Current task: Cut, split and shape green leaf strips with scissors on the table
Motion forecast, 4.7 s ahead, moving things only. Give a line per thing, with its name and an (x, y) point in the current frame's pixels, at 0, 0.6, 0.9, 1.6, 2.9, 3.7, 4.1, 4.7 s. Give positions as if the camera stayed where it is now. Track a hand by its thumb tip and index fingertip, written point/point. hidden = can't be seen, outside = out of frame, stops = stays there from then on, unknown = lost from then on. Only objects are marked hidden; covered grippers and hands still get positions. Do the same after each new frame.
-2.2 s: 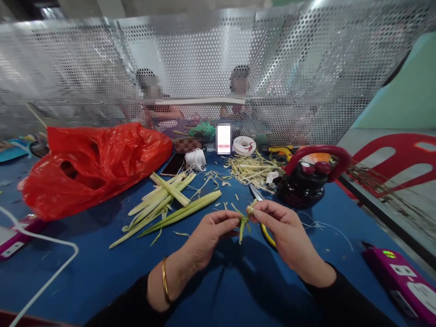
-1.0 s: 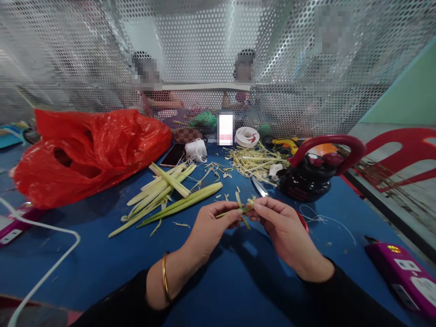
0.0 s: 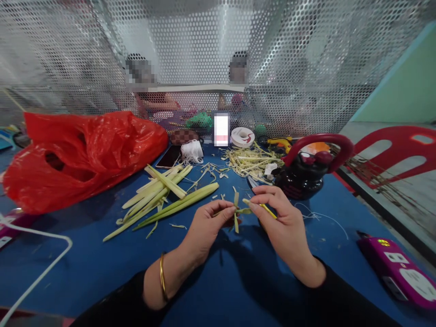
left hand: (239, 208)/(237, 211) (243, 215)/(245, 213) (241, 212)/(243, 211) (243, 215)/(244, 217) (242, 218)/(240, 218) (240, 216)/(235, 214) (241, 217)/(236, 215) (240, 217)/(240, 221)
right hand: (251, 204)/(250, 208) (245, 210)/(245, 218) (245, 212)/(240, 214) (243, 210)/(246, 219) (242, 211)/(243, 216) (242, 214)/(240, 221) (242, 214)/(241, 222) (244, 212)/(242, 213)

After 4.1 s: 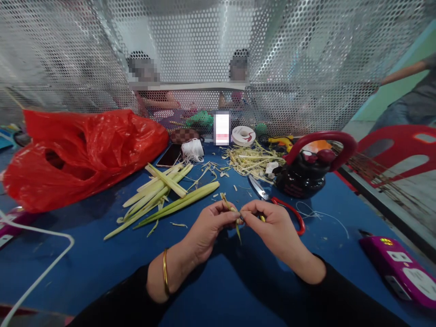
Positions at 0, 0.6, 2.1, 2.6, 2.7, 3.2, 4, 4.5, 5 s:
folded green leaf piece: (235, 213) (236, 216) (239, 221) (232, 218) (233, 218) (235, 215) (236, 217) (236, 211) (234, 215)
left hand: (242, 215)/(237, 213) (241, 216)/(241, 219) (235, 225)/(241, 228) (237, 217)/(238, 218) (237, 219)/(238, 221) (242, 222)/(242, 221) (243, 218)/(242, 220) (239, 217)/(242, 220) (239, 214)/(238, 217)
right hand: (243, 212)/(242, 221) (245, 210)/(243, 211) (241, 220)/(245, 226) (245, 213)/(237, 215) (244, 213)/(237, 217) (244, 214)/(248, 222) (242, 212)/(243, 219) (241, 211)/(244, 218) (326, 206)/(321, 206)

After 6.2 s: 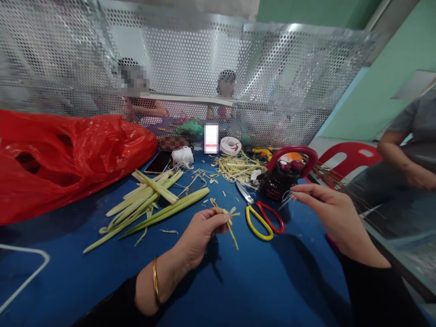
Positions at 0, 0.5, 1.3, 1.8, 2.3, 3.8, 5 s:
folded green leaf piece: (227, 217) (225, 218) (220, 212) (224, 223) (221, 213) (217, 219) (223, 214)
thin white string: (287, 197) (236, 214) (307, 206) (244, 211) (233, 218) hidden (236, 210)
left hand: (231, 217)/(230, 220) (228, 215)/(230, 215) (221, 208)/(220, 209) (227, 221)/(229, 223) (221, 210)/(221, 212) (220, 217)/(223, 217) (226, 211)/(225, 216)
right hand: (294, 193)/(292, 190) (245, 209)/(243, 206) (317, 195)/(319, 194) (259, 212)/(252, 207) (247, 213)/(251, 225) (222, 220)/(212, 209) (241, 201)/(243, 208)

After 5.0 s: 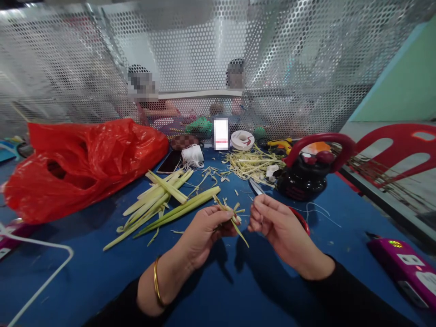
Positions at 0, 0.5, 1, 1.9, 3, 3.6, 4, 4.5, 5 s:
folded green leaf piece: (233, 217) (235, 220) (238, 226) (235, 216) (243, 224) (241, 221) (233, 219) (241, 224) (243, 226)
left hand: (236, 214)/(236, 219) (237, 213)/(235, 217) (245, 232)/(246, 233) (238, 214)/(237, 213) (243, 232)/(246, 229) (239, 224)/(242, 225) (238, 220)/(238, 220) (246, 232)/(247, 230) (241, 228)/(246, 229)
right hand: (253, 202)/(256, 211) (249, 215)/(244, 223) (247, 219)/(243, 227) (244, 220)/(241, 227) (246, 215)/(249, 225) (241, 214)/(248, 225) (246, 222)/(239, 226) (244, 215)/(247, 224) (242, 219)/(246, 227)

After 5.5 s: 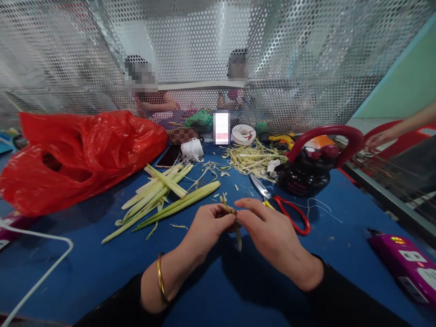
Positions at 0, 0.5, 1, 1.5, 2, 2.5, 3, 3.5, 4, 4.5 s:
folded green leaf piece: (234, 215) (241, 218) (244, 222) (236, 213) (237, 218) (240, 219) (242, 221) (239, 220) (241, 221) (237, 218)
left hand: (241, 217)/(240, 217) (251, 229)/(246, 221) (242, 225)/(250, 222) (241, 215)/(238, 212) (243, 225)/(243, 222) (249, 227)/(248, 223) (245, 228)/(246, 224) (243, 225)/(243, 222) (247, 227)/(246, 223) (245, 223)/(242, 222)
right hand: (245, 218)/(237, 221) (245, 210)/(247, 219) (244, 214)/(249, 222) (239, 212)/(245, 222) (245, 214)/(241, 221) (246, 209)/(246, 218) (246, 211)/(246, 219) (247, 214)/(246, 223) (249, 208)/(250, 215) (243, 217)/(242, 227)

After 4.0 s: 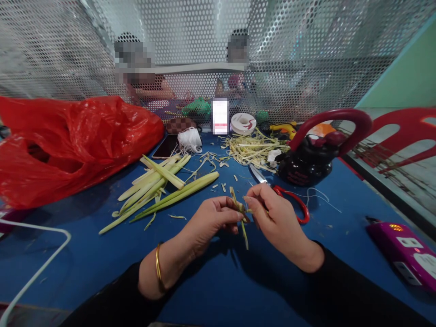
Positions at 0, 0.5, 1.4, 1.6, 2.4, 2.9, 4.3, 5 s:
folded green leaf piece: (240, 211) (236, 208) (237, 205) (232, 204) (232, 207) (235, 207) stops
left hand: (246, 217)/(245, 213) (244, 213)/(241, 212) (245, 210)/(246, 206) (239, 202)/(235, 202) (238, 204)/(234, 205) (241, 206)/(239, 207) (239, 203)/(242, 210) (236, 208)/(240, 204)
right hand: (249, 198)/(249, 205) (242, 207)/(241, 217) (244, 204)/(249, 213) (244, 203)/(248, 215) (246, 198)/(251, 211) (237, 203)/(237, 204) (241, 206)/(243, 211) (242, 202)/(244, 209)

